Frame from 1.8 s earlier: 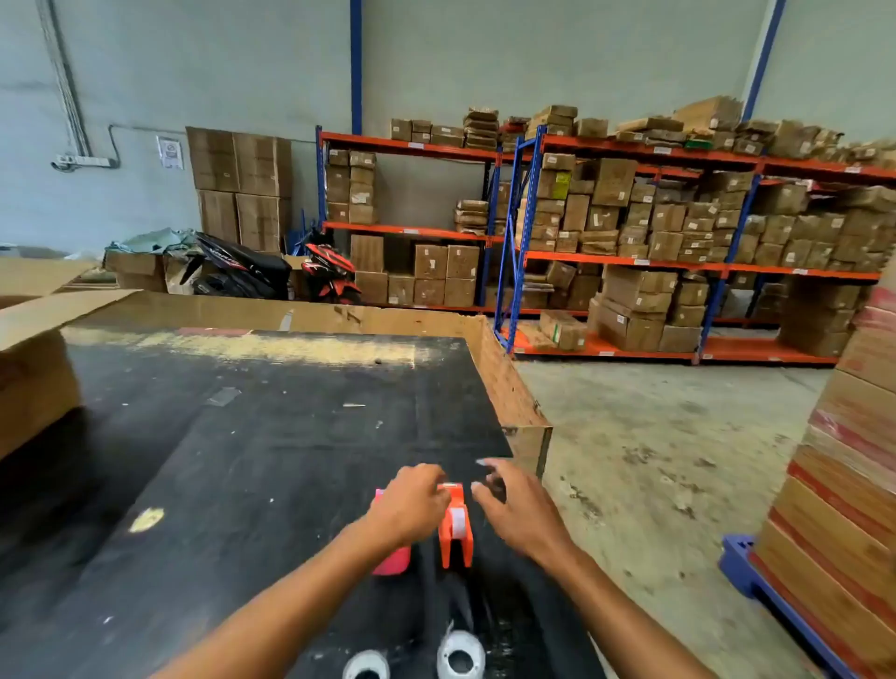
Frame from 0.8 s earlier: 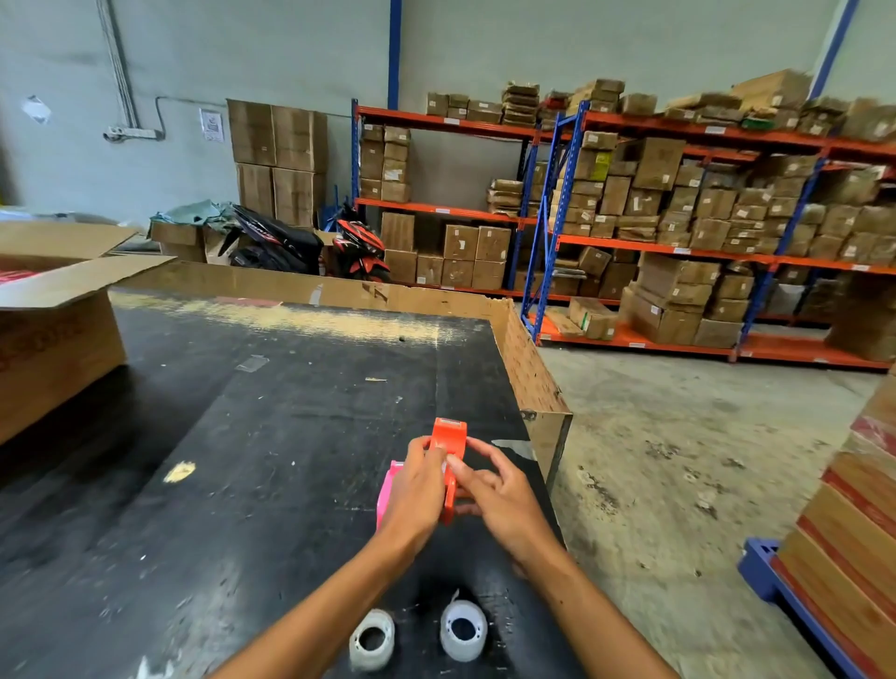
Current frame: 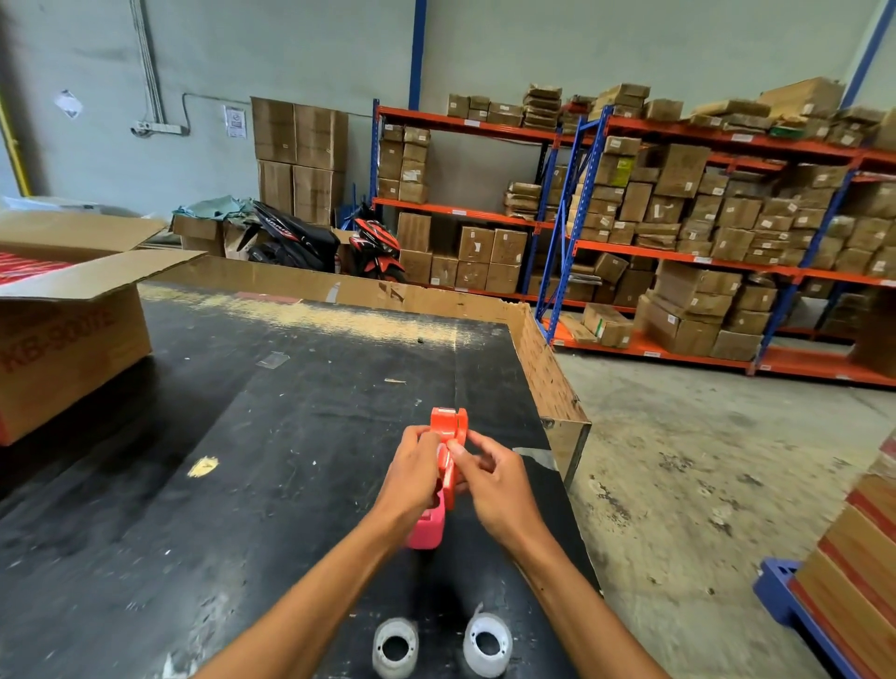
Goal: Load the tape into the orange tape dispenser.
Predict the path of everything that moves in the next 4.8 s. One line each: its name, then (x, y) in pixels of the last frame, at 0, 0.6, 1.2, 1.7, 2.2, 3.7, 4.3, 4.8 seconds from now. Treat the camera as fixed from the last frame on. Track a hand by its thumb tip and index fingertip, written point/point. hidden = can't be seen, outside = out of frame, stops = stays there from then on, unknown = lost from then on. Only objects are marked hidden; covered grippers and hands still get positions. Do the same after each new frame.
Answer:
orange tape dispenser: (448, 448) (402, 458) (457, 520) (424, 551) (377, 565) (399, 545) (376, 554) (374, 526)
orange dispenser side cover: (452, 476) (471, 511) (461, 540) (461, 540) (461, 540) (431, 548) (390, 576) (382, 556)
white empty tape core: hidden (401, 474) (552, 627) (553, 645) (554, 662) stops
clear tape roll: (487, 644) (487, 644) (487, 644) (476, 626) (396, 584) (403, 556) (372, 569) (369, 545)
left hand: (441, 431)/(452, 435) (402, 443)/(414, 458) (461, 506)/(469, 503) (429, 542)/(436, 533) (381, 553)/(396, 541) (400, 517)/(425, 535) (369, 522)/(406, 539) (363, 493)/(402, 513)
right hand: (448, 445)/(441, 428) (467, 495)/(491, 506) (528, 636)/(540, 614) (446, 631)/(466, 568) (388, 605)/(431, 505) (422, 552)/(427, 517) (382, 564)/(382, 539) (380, 537)/(362, 535)

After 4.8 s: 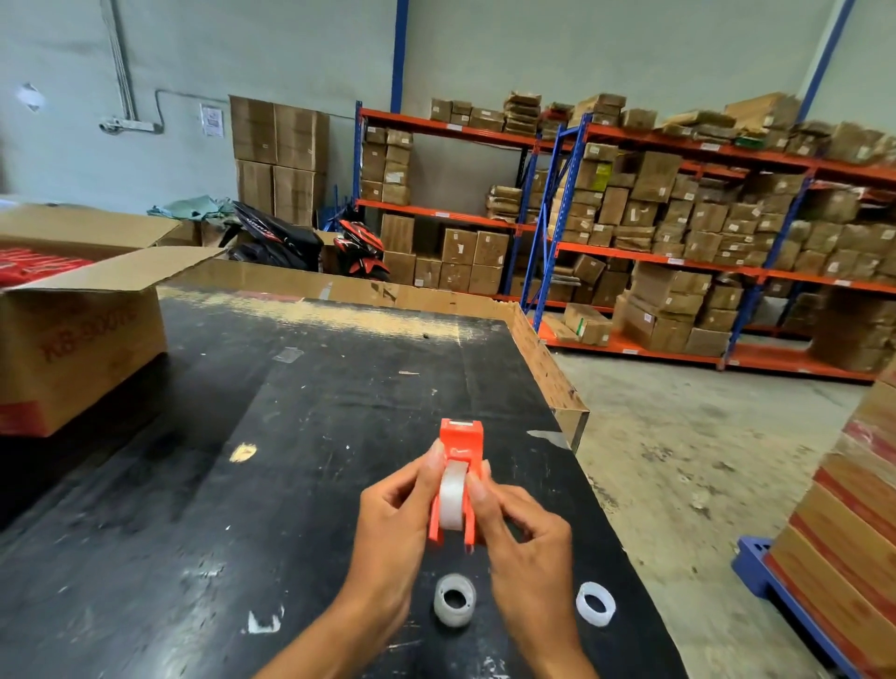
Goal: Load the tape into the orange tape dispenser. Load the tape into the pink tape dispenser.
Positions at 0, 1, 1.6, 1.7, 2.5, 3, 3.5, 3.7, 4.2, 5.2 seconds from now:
orange tape dispenser: (456, 479) (452, 483) (471, 496) (473, 488) (509, 490) (509, 490) (514, 473) stops
orange dispenser side cover: (470, 501) (463, 498) (488, 511) (495, 499) (532, 497) (530, 495) hidden hidden hidden (531, 493)
white empty tape core: hidden hidden hidden hidden (460, 475) (458, 474) (457, 474) (474, 462) (477, 490) hidden
clear tape roll: (452, 496) (448, 499) (472, 517) (478, 501) (525, 484) (521, 474) hidden hidden hidden (522, 482)
left hand: (447, 451)/(478, 468) (440, 455)/(455, 438) (466, 472)/(469, 448) (472, 458)/(478, 449) (518, 476)/(535, 488) (482, 464)/(479, 429) (474, 510)/(461, 468) (466, 517)/(455, 474) (470, 478)/(488, 500) (423, 536)/(432, 531)
right hand: (468, 485)/(449, 485) (460, 430)/(461, 432) (484, 430)/(486, 440) (506, 420)/(493, 438) (531, 473)/(521, 485) (513, 442)/(505, 439) (468, 472)/(465, 466) (469, 470)/(477, 476) (468, 491)/(467, 485) (444, 591)/(458, 551)

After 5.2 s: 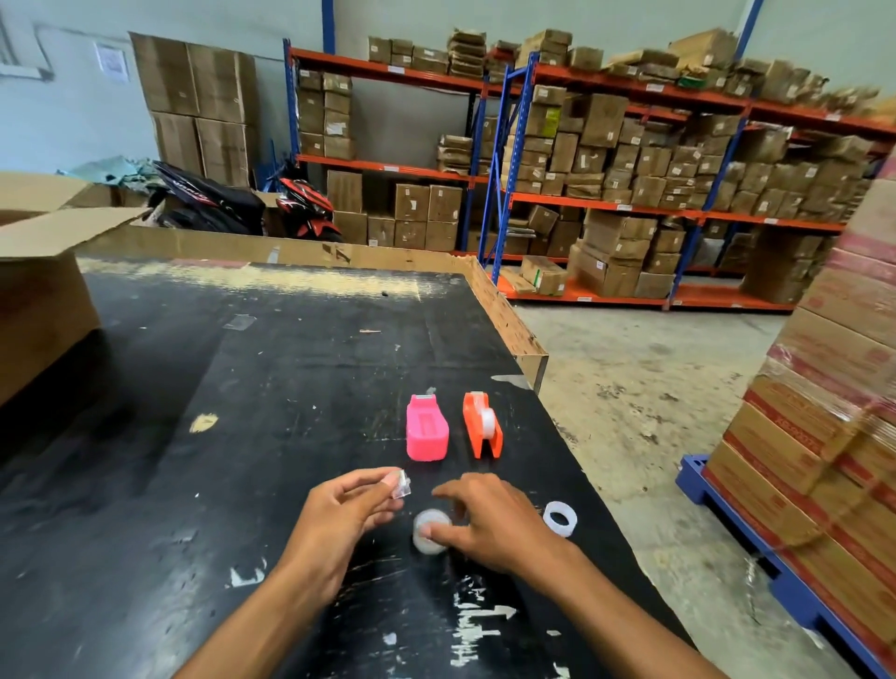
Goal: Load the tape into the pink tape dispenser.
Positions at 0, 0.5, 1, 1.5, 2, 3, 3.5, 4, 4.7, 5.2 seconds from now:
clear tape roll: (431, 531) (404, 489) (430, 485) (441, 480) (427, 464) (432, 413) (429, 417) stops
left hand: (397, 477)/(405, 472) (387, 489)/(401, 481) (420, 478)/(430, 467) (440, 475)/(441, 473) (444, 465)/(450, 469) (412, 417)/(425, 409) (418, 424)/(427, 411) (417, 428)/(421, 417) (414, 427)/(419, 412) (417, 428)/(427, 409)
right hand: (421, 524)/(432, 488) (405, 511)/(407, 428) (429, 504)/(437, 404) (445, 500)/(453, 397) (427, 486)/(428, 389) (431, 407)/(435, 383) (424, 415)/(430, 422) (430, 416)/(431, 423) (418, 398)/(421, 400) (412, 391)/(416, 394)

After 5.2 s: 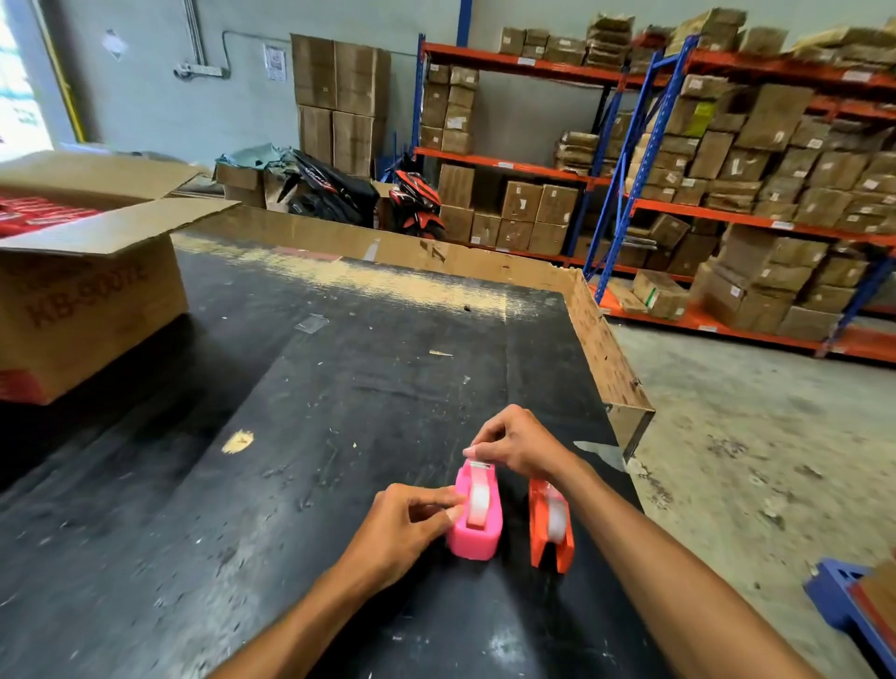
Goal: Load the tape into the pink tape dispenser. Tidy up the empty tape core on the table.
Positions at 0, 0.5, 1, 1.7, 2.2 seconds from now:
white empty tape core: outside outside outside outside (463, 630)
white empty tape core: outside outside outside outside (405, 567)
left hand: (462, 513)/(477, 494) (461, 512)/(471, 492) (464, 516)/(476, 499) outside/(578, 658) (407, 600)/(406, 575)
right hand: (467, 452)/(472, 456) (469, 453)/(476, 466) (528, 467)/(538, 439) outside/(628, 660) (454, 642)/(469, 618)

